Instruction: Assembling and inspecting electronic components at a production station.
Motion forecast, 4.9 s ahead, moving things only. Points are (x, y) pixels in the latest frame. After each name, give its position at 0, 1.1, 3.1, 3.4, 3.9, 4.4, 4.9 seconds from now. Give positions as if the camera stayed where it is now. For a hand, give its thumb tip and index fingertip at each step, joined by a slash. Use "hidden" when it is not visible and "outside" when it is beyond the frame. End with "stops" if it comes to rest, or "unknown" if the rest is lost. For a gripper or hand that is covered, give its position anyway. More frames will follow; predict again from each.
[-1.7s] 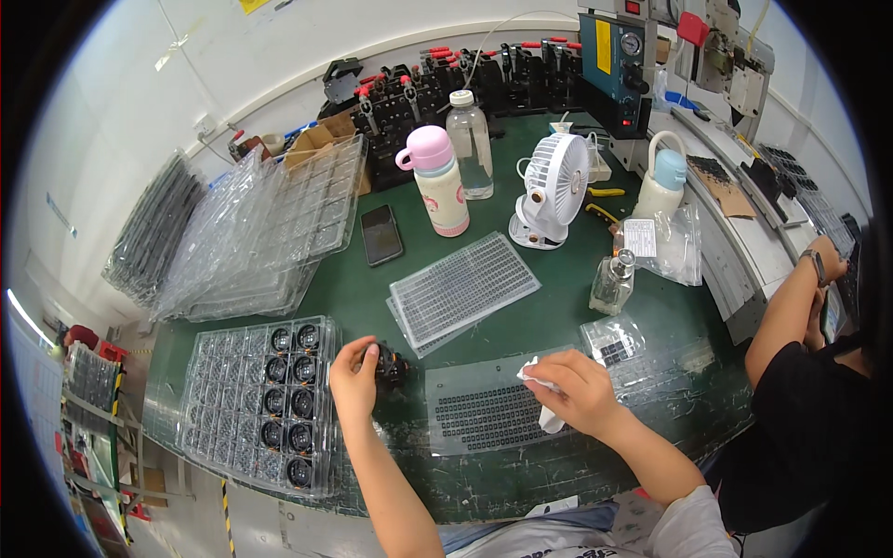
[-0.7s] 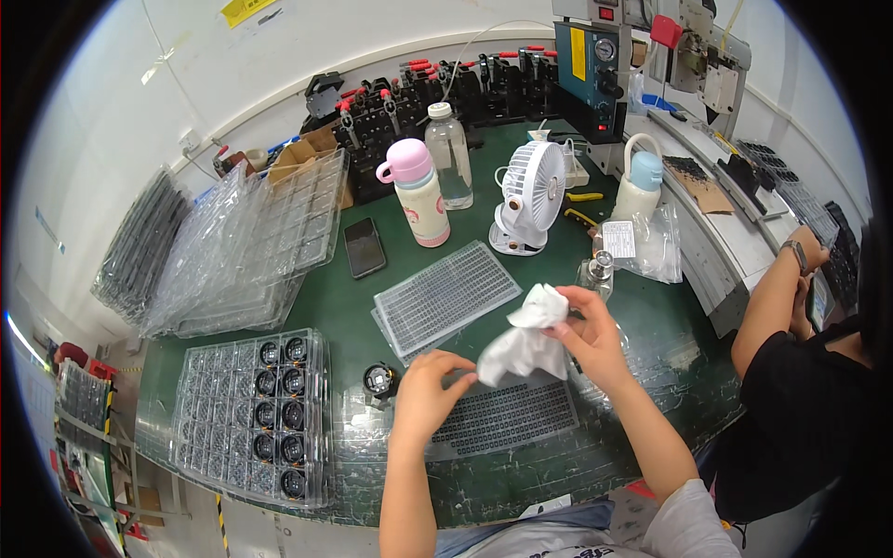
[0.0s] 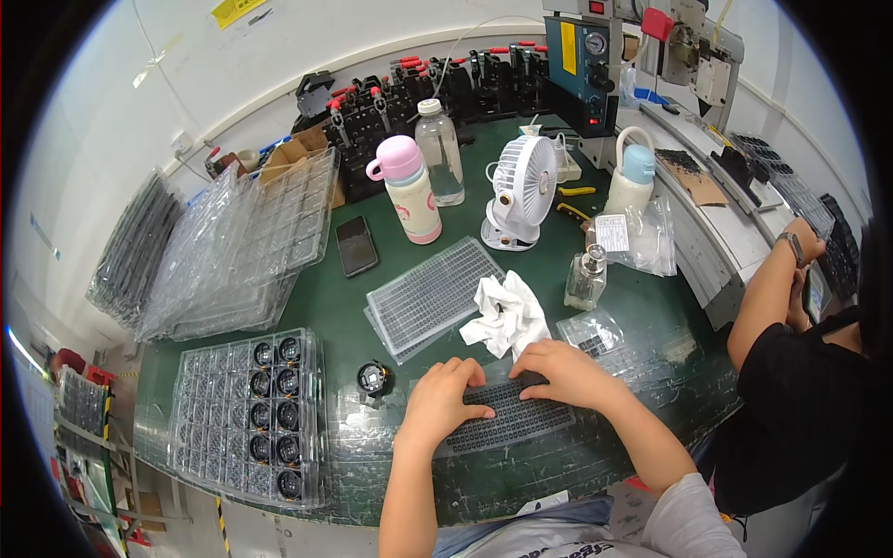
left hand: (490, 413)/(475, 385) (468, 412)/(460, 386) (471, 422)/(462, 403) (471, 422)/(461, 400) (456, 428)/(446, 406) (445, 418)/(434, 396) (482, 410)/(462, 414)
right hand: (526, 397)/(518, 375) (532, 394)/(524, 378) (513, 410)/(513, 399) (517, 405)/(518, 395) (531, 400)/(527, 380) (529, 397)/(534, 381) (532, 397)/(541, 386)

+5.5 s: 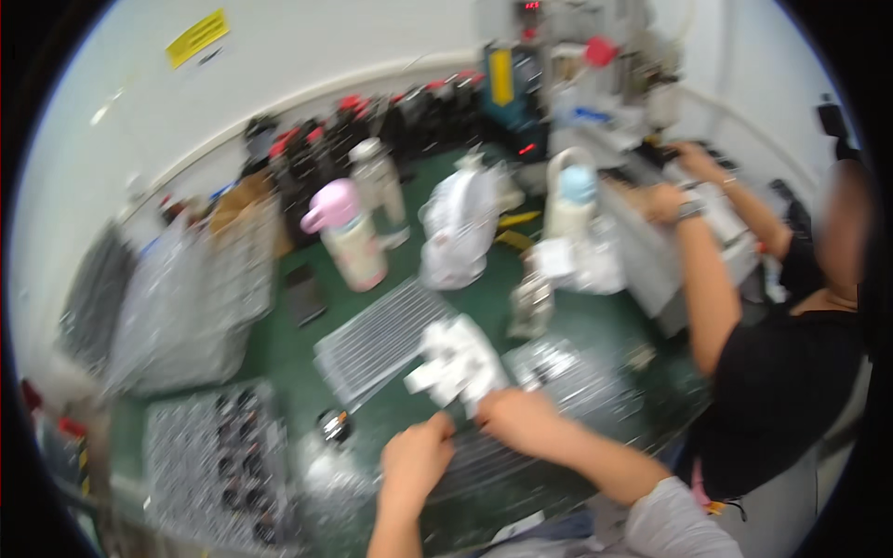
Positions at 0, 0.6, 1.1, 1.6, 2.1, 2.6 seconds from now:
clear sheet of small black stickers: (481, 460) (488, 461) (460, 452) stops
left hand: (444, 443)/(440, 434) (446, 442)/(449, 429) outside unknown

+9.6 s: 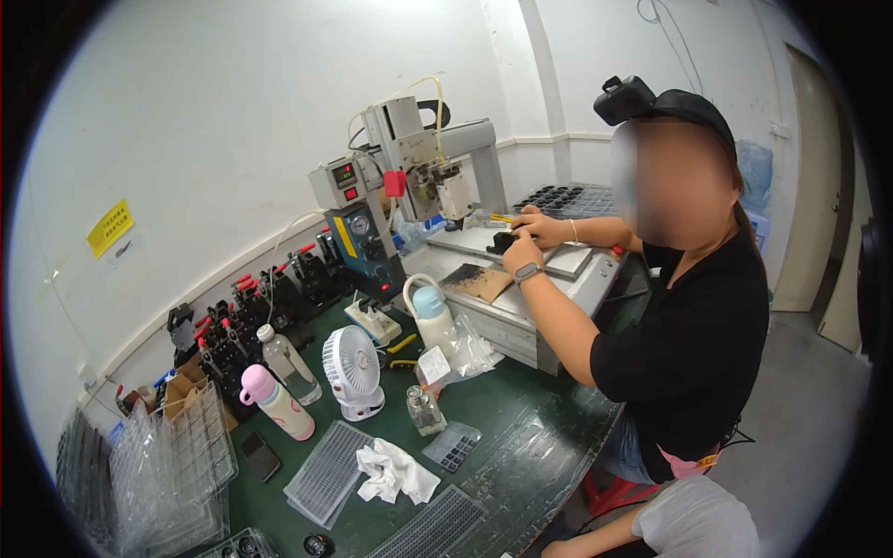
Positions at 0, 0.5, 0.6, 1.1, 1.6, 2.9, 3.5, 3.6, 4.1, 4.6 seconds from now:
left hand: outside outside outside outside outside outside outside outside (421, 537)/(414, 516) (425, 530)/(419, 513)
right hand: outside outside outside outside outside/(567, 547) (432, 517)/(425, 510) stops

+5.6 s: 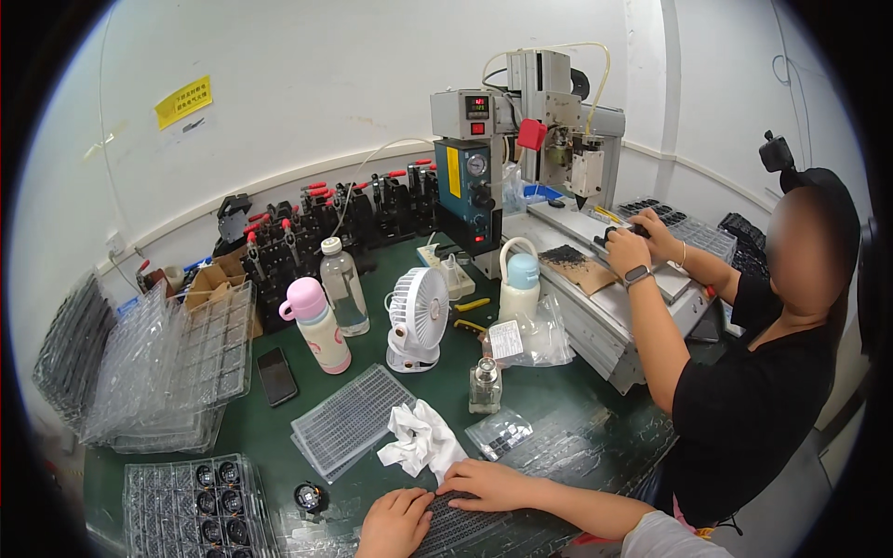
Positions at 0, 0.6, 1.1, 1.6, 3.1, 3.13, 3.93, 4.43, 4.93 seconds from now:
round black component with orange tab: hidden hidden hidden (564, 443) (406, 474) (405, 474) (420, 488) stops
left hand: (429, 517)/(430, 496) (431, 518)/(428, 497) (432, 515)/(429, 487) (432, 518)/(435, 493) (396, 464)/(398, 459) (396, 464)/(399, 459) (417, 473)/(423, 466) stops

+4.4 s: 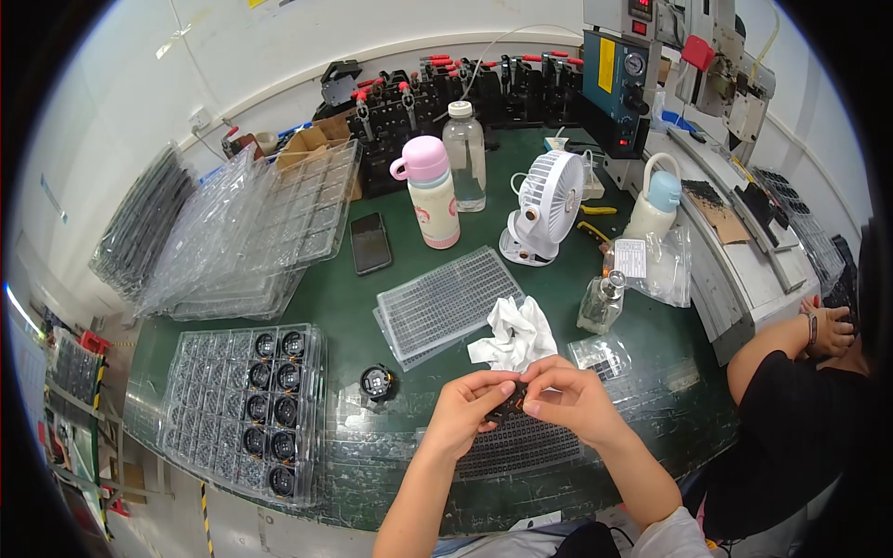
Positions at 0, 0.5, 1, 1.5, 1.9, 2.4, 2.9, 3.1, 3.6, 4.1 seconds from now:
white wiping cloth: (515, 335) (515, 335) (515, 335) (515, 335) (515, 335) (515, 335) (535, 312) (547, 334) (548, 330) (606, 312)
round black component with orange tab: (508, 400) (510, 404) (510, 404) (512, 404) (511, 405) (439, 371) (465, 379) stops
left hand: (509, 383)/(517, 376) (511, 384)/(519, 377) (511, 386)/(518, 377) (514, 385)/(522, 377) (514, 388)/(521, 379) (441, 351)/(450, 343) (465, 359)/(473, 351) stops
right hand: (530, 409)/(528, 398) (531, 412)/(529, 399) (531, 412)/(531, 401) (532, 414)/(546, 402) (529, 417)/(547, 402) (541, 320)/(547, 308) (555, 280)/(541, 275) (559, 279)/(542, 287) (567, 279)/(569, 304) (610, 271)/(602, 262)

